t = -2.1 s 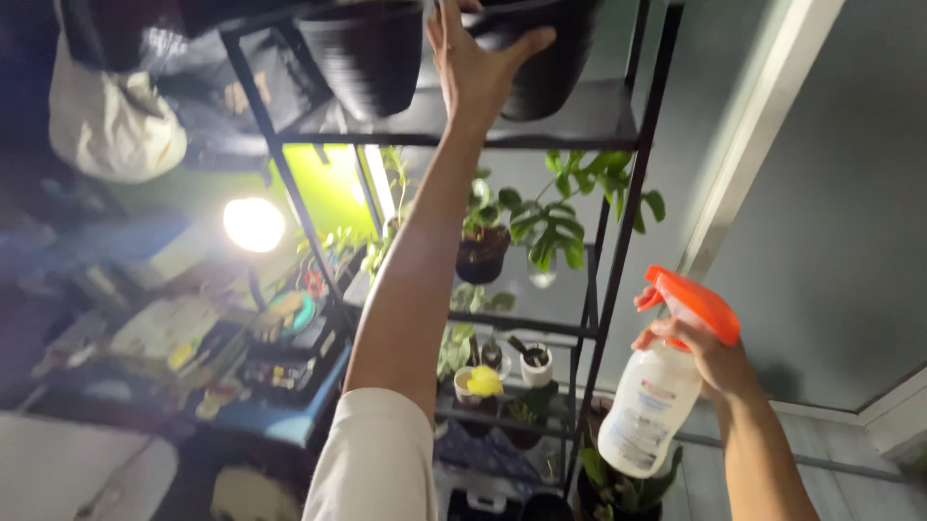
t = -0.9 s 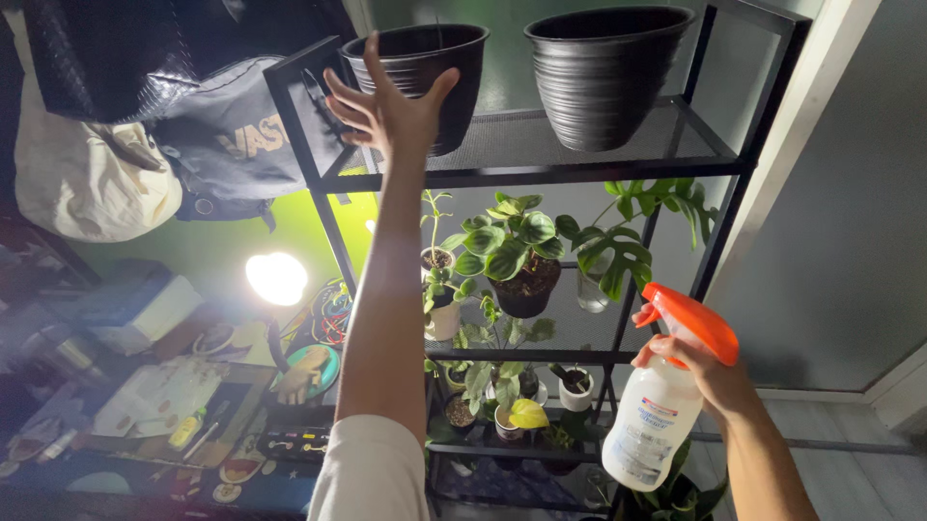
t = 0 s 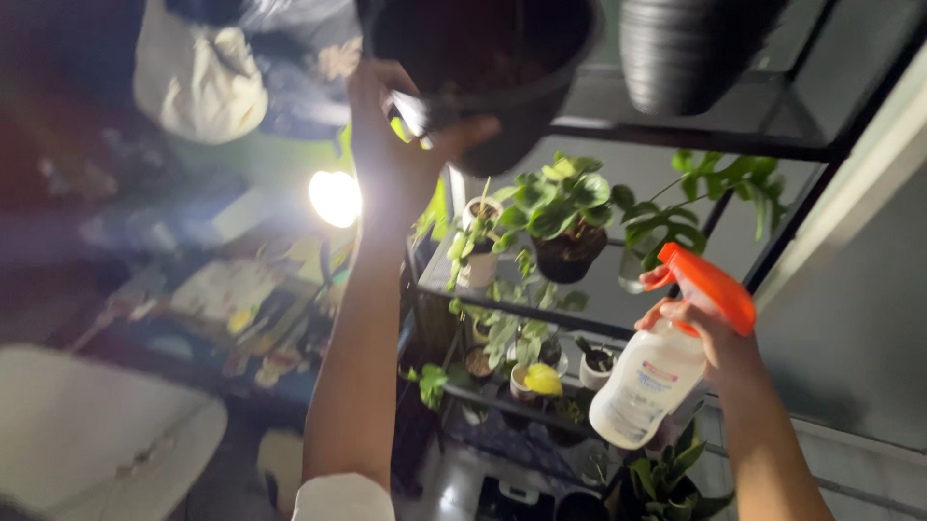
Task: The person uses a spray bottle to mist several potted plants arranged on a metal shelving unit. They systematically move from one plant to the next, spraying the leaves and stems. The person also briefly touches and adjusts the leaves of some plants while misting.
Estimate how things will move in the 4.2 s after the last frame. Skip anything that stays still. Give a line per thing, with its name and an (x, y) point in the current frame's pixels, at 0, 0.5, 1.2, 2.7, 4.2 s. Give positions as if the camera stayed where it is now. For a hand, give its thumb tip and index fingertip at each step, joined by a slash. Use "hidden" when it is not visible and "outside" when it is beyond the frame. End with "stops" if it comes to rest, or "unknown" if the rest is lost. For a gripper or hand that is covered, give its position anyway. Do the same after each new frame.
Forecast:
white spray bottle with orange trigger: (658, 362) (638, 414) (644, 418) (646, 366) (602, 387)
black ribbed plastic pot: (485, 72) (521, 305) (547, 306) (534, 22) (525, 74)
left hand: (485, 125)/(408, 88) (522, 371)/(494, 354) (541, 369)/(515, 355) outside (513, 58)/(465, 25)
right hand: (670, 310)/(663, 261) (609, 370)/(582, 331) (620, 371)/(607, 343) (654, 313)/(647, 264) (610, 339)/(612, 306)

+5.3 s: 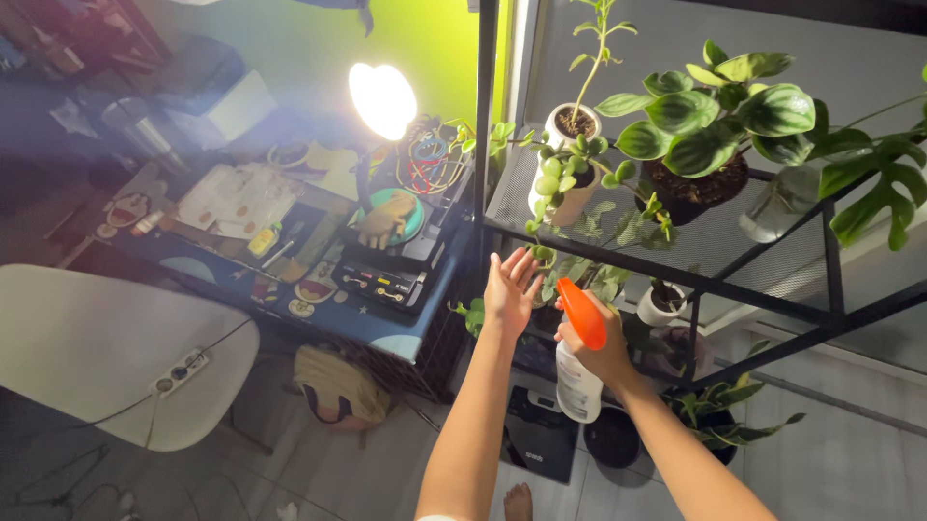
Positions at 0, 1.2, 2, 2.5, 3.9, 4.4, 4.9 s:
white spray bottle with orange trigger: (579, 362) (639, 407) (571, 382) (569, 367) (575, 351) (555, 299) (550, 309)
left hand: (492, 258)/(522, 250) (478, 307)/(504, 298) (483, 353)/(495, 350) (531, 323)/(535, 322) (536, 314)/(532, 313) (534, 322)/(536, 324) (530, 327)/(533, 329)
right hand: (565, 326)/(560, 302) (635, 370)/(634, 342) (564, 341)/(565, 321) (568, 334)/(570, 319) (574, 325)/(577, 317) (557, 279)/(563, 264) (549, 282)/(553, 275)

